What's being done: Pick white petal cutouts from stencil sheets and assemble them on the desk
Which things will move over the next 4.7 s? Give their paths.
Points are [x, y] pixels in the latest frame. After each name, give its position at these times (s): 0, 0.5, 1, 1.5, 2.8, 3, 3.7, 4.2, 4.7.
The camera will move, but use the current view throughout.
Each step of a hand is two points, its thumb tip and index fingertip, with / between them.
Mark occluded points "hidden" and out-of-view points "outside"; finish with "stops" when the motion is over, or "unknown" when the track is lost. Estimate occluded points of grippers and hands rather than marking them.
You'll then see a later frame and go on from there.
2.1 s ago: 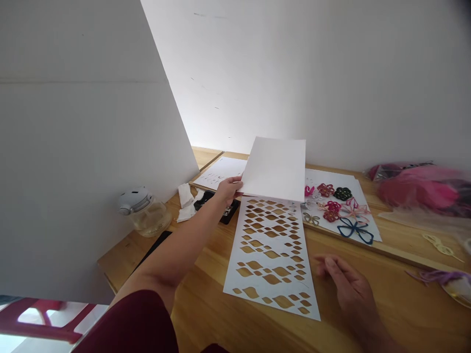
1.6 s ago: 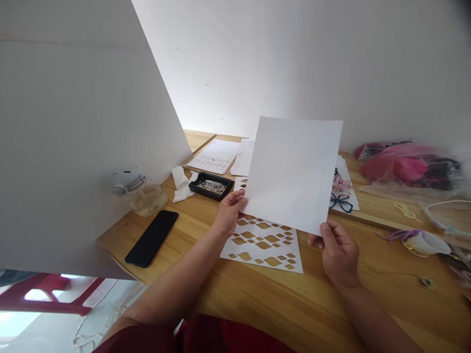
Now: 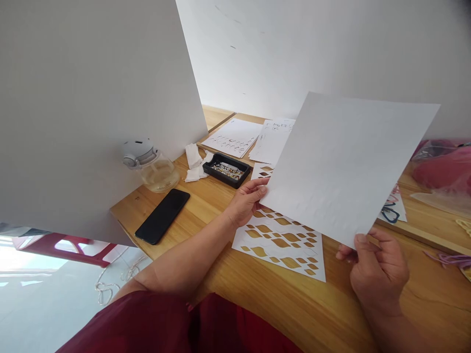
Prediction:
plain white paper sheet: [344, 165] [345, 163] [343, 164] [341, 166] [331, 170] [331, 170] [330, 170] [331, 173] [331, 174]
right hand: [357, 234]/[361, 229] [355, 233]/[359, 228] [355, 233]/[358, 228] [354, 234]/[357, 228] [357, 235]/[357, 229] [356, 235]/[355, 229] [358, 236]/[356, 229] [359, 234]/[355, 228] [360, 236]/[349, 229]

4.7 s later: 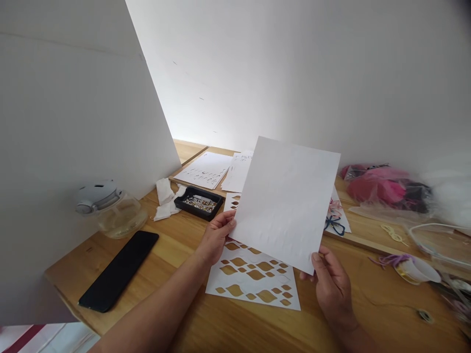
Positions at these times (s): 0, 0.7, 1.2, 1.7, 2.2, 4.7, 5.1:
plain white paper sheet: [285, 201] [291, 205] [291, 206] [286, 203] [285, 203] hidden [430, 254]
stencil sheet with rows of leaf-shaped holes: [255, 258] [255, 258] [255, 258] [255, 258] [255, 258] [282, 295] [283, 304]
left hand: [238, 221]/[236, 212] [240, 221]/[240, 215] [239, 222]/[240, 215] [240, 223]/[239, 214] [240, 224]/[238, 214] [242, 273]/[253, 261] [268, 229]/[268, 227]

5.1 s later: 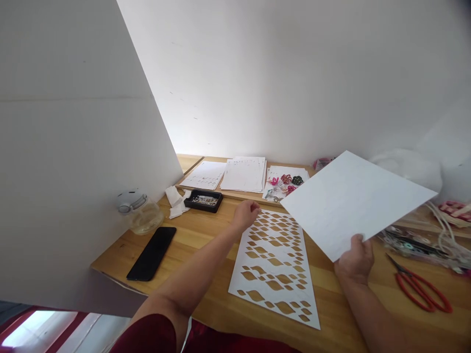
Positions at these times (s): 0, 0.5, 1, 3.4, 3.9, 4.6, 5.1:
plain white paper sheet: [352, 203] [339, 208] [335, 208] hidden hidden [289, 260] [289, 265]
stencil sheet with tulip-shaped holes: [244, 174] [244, 174] [244, 174] [240, 164] [226, 165] [267, 180] [293, 196]
left hand: [260, 210]/[259, 209] [268, 190]/[267, 191] [266, 189]/[269, 189] [219, 173]/[217, 173] [205, 186]/[201, 187] [233, 197]/[230, 193] [250, 209]/[250, 204]
right hand: [357, 231]/[353, 229] [348, 228]/[346, 228] [345, 227]/[345, 229] unknown

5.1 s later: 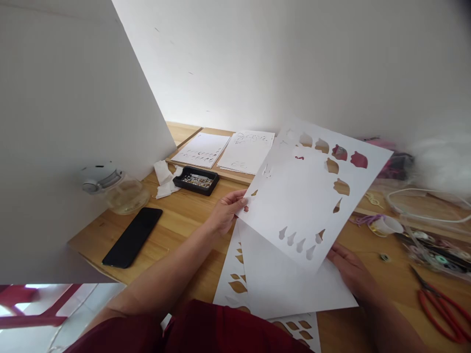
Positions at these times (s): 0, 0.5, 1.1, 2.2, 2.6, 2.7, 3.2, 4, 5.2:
stencil sheet with tulip-shaped holes: [311, 190] [304, 193] [318, 191] [324, 193] [318, 198] [313, 200] [227, 193] [110, 240] [165, 235]
left hand: [249, 200]/[249, 193] [252, 203]/[253, 195] [254, 204]/[256, 196] [247, 196]/[253, 200] [259, 210]/[258, 206] [257, 212]/[256, 208] [179, 229]/[179, 218] [5, 304]/[45, 265] [67, 263]/[82, 250]
right hand: [321, 245]/[311, 239] [327, 242]/[321, 247] [331, 244]/[327, 235] [336, 242]/[334, 232] [336, 243]/[331, 234] [334, 243]/[327, 235] [328, 253]/[312, 241] [312, 259]/[306, 247] [313, 254]/[303, 244]

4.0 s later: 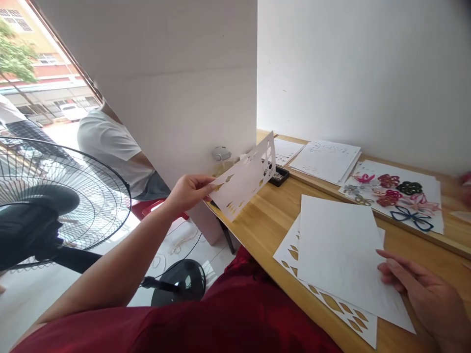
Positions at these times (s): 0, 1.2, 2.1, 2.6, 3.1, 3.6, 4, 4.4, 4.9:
stencil sheet with tulip-shaped holes: [245, 178] [265, 189] [423, 175] [411, 198] [420, 199] [409, 198] [401, 201] stops
left hand: [217, 185]/[219, 181] [229, 181]/[231, 180] [333, 186]/[321, 182] [333, 203]/[325, 199] [333, 203]/[330, 194] [323, 194]/[326, 197] [316, 189]/[325, 198] [318, 190]/[325, 197] [319, 190]/[328, 200]
right hand: [386, 259]/[379, 252] [388, 258]/[376, 252] [438, 262]/[416, 260] [428, 258]/[415, 255] [419, 257]/[416, 257] [418, 257]/[413, 257] [417, 258]/[410, 259] stops

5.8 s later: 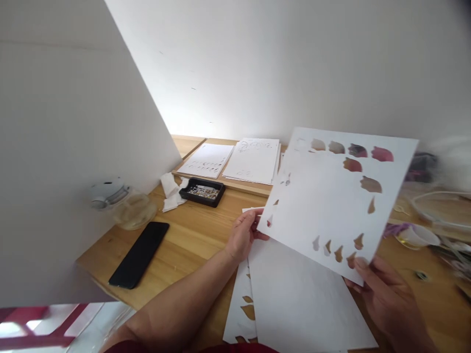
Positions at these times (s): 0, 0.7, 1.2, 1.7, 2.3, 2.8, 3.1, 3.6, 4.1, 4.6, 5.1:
left hand: [256, 210]/[267, 211] [263, 215]/[267, 217] [259, 211]/[264, 217] [253, 209]/[259, 221] [252, 207]/[260, 219] [254, 210]/[261, 216] [249, 206]/[259, 224] [253, 209]/[260, 213] [251, 208]/[257, 222] [254, 210]/[259, 211] [251, 208]/[260, 216]
right hand: [354, 259]/[353, 254] [358, 256]/[355, 256] [360, 256]/[356, 257] [360, 256]/[357, 259] [360, 256]/[357, 258] [360, 255]/[357, 255] [360, 256]/[356, 255] [361, 256]/[355, 255] [362, 256]/[356, 262] stops

